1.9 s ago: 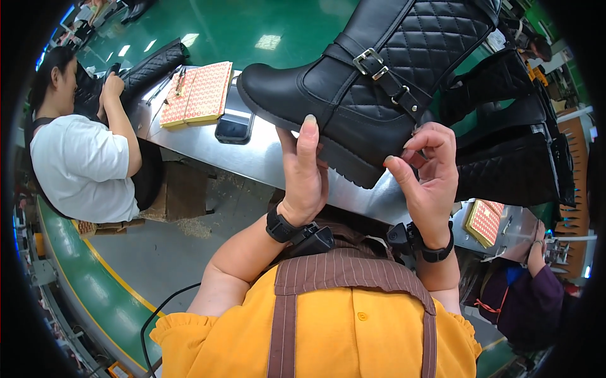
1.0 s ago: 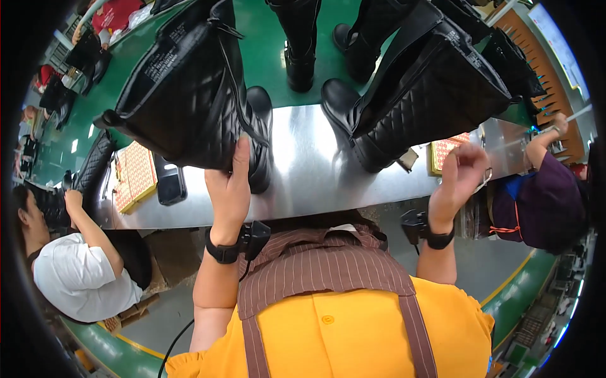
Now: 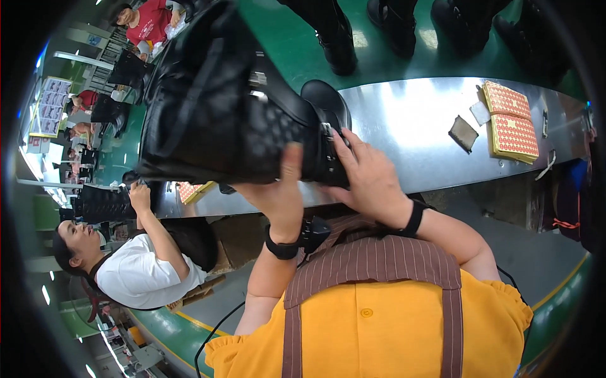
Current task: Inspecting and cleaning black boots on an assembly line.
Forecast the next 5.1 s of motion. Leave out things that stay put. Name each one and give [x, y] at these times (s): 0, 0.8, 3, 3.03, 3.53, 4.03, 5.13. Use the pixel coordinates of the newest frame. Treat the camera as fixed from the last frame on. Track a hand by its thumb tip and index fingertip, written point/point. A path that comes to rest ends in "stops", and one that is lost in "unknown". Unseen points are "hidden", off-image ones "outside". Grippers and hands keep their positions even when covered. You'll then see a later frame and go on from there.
black quilted tall boot: [185, 61] [278, 99] [294, 1] stops
black quilted tall boot: [251, 123] [233, 142] outside stops
small brown cleaning pad: [463, 133] [463, 133] [462, 131] [462, 133] [511, 124] [500, 116] [512, 123]
left hand: [291, 148]/[255, 132] [211, 153]/[210, 140] [294, 108]/[299, 105] [301, 116]/[305, 114] [307, 136]/[312, 137] [308, 139]/[313, 140] [314, 138]/[316, 138]
right hand: [333, 185]/[336, 134] [418, 150]/[420, 144] [459, 141]/[468, 120] [456, 144]/[464, 123] [506, 126]/[518, 116] [488, 116]/[497, 109] [430, 159]/[439, 166]

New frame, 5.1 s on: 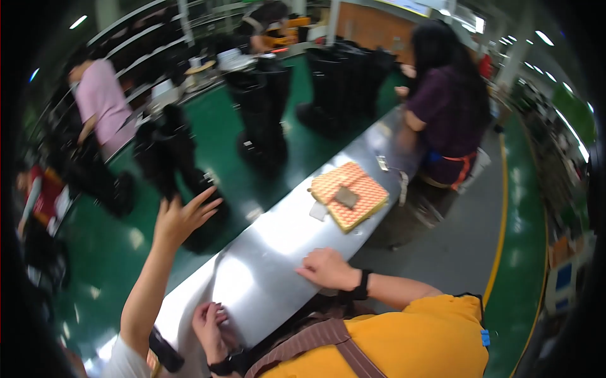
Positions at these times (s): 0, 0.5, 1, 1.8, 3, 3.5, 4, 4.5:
black quilted tall boot: [254, 118] [254, 118] [231, 135] [159, 273] [161, 293] [156, 302] [147, 303] [138, 287]
black quilted tall boot: [276, 99] [276, 99] [258, 116] [274, 218] [263, 238] stops
left hand: [210, 304]/[212, 303] [212, 304]/[216, 303] [227, 299]/[210, 288] [208, 305]/[192, 296] [154, 346]/[117, 362] [233, 324]/[217, 318] [228, 318]/[216, 316] [149, 320]/[127, 296]
right hand: [301, 272]/[311, 271] [264, 106]/[266, 73] [234, 116]/[252, 94] [328, 207]/[295, 191] [185, 284]/[193, 279] [225, 310]/[236, 309] [156, 310]/[188, 325] [172, 310]/[187, 318]

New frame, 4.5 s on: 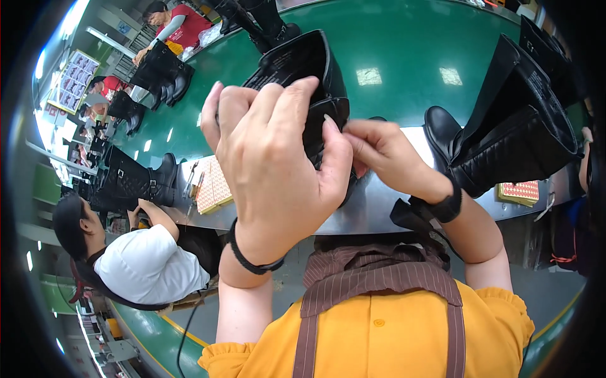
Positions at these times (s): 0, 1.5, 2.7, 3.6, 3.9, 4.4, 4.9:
black quilted tall boot: [303, 99] [300, 129] [300, 129] [320, 153] [320, 153] [326, 187] [294, 173]
black quilted tall boot: [497, 128] [511, 131] [499, 130] [465, 147] [464, 148] [443, 182] [356, 207]
left hand: [315, 128]/[308, 87] [416, 185]/[414, 171] [360, 225]/[355, 228] [367, 183]/[374, 161] [363, 192]/[374, 171] [379, 177]/[387, 173] [370, 190]/[372, 177]
right hand: [336, 141]/[339, 160] [458, 187]/[477, 171] [455, 196]/[459, 164] [453, 173]/[427, 164] [451, 183]/[424, 172] [406, 178]/[417, 139] [432, 147]/[421, 124]

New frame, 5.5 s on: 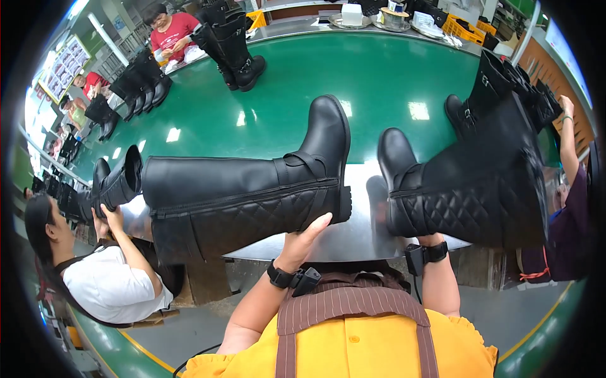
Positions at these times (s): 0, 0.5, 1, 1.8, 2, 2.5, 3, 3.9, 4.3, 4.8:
small brown cleaning pad: hidden hidden [476, 202] [297, 217] [306, 176] [270, 242] [297, 218] [508, 270] [488, 224] [474, 200]
black quilted tall boot: [256, 194] [253, 205] [237, 197] [173, 262] [172, 262] [172, 241] [196, 273] [194, 253] [250, 156] [267, 147]
black quilted tall boot: [464, 184] [455, 179] [429, 171] [429, 171] [429, 171] [429, 171] [429, 171] [429, 171] [429, 171] [420, 147]
left hand: [326, 220]/[326, 201] [333, 232]/[331, 218] [274, 247]/[295, 222] [245, 303]/[232, 269] [245, 302]/[229, 267] [230, 279]/[223, 243] [218, 270]/[223, 237] [242, 266]/[235, 233] [306, 210]/[297, 198] [320, 214]/[309, 198]
right hand: [416, 195]/[406, 189] [415, 221]/[420, 204] [472, 202]/[482, 193] [311, 175]/[329, 174] [303, 161]/[322, 154] [275, 216]/[290, 218] [315, 202]/[303, 196] [502, 249]/[505, 219] [474, 199]/[483, 193] [366, 216]/[380, 191]

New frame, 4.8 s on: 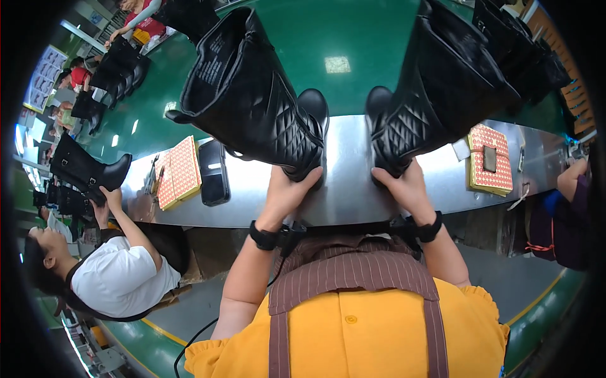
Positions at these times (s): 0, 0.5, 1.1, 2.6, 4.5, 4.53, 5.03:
black quilted tall boot: [256, 104] [243, 188] [320, 173] [291, 72] [298, 75] [298, 74] [297, 89]
black quilted tall boot: [436, 94] [325, 197] [439, 202] [378, 68] [375, 57] [376, 56] [368, 79]
left hand: [321, 173]/[308, 155] [326, 197]/[313, 168] [332, 192]/[315, 127] [273, 148]/[294, 133] [311, 146]/[294, 136] [310, 146]/[289, 135] [312, 143]/[275, 140]
right hand: [372, 174]/[387, 145] [383, 137]/[393, 104] [402, 121]/[371, 110] [425, 132]/[399, 126] [425, 138]/[406, 131] [421, 137]/[402, 130] [412, 136]/[398, 131]

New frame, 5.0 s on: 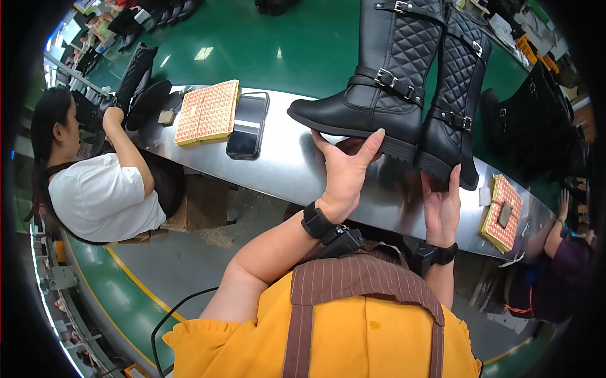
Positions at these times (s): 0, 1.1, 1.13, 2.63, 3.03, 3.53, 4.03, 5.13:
black quilted tall boot: [383, 80] [370, 106] [371, 106] [367, 125] [366, 128] [365, 129] [364, 129] [376, 107]
black quilted tall boot: [454, 104] [444, 124] [443, 124] [433, 155] [434, 158] [434, 158] [434, 158] [423, 142]
left hand: [380, 136]/[337, 118] [374, 160]/[324, 130] [374, 160]/[322, 130] [345, 161]/[316, 133] [345, 162]/[316, 135] [349, 163]/[314, 133] [345, 160]/[316, 135] [351, 152]/[308, 123]
right hand: [459, 168]/[446, 159] [456, 176]/[444, 169] [456, 175]/[445, 169] [435, 180]/[450, 172] [436, 182]/[449, 174] [436, 180]/[449, 171] [436, 181]/[448, 172] [431, 156]/[443, 156]

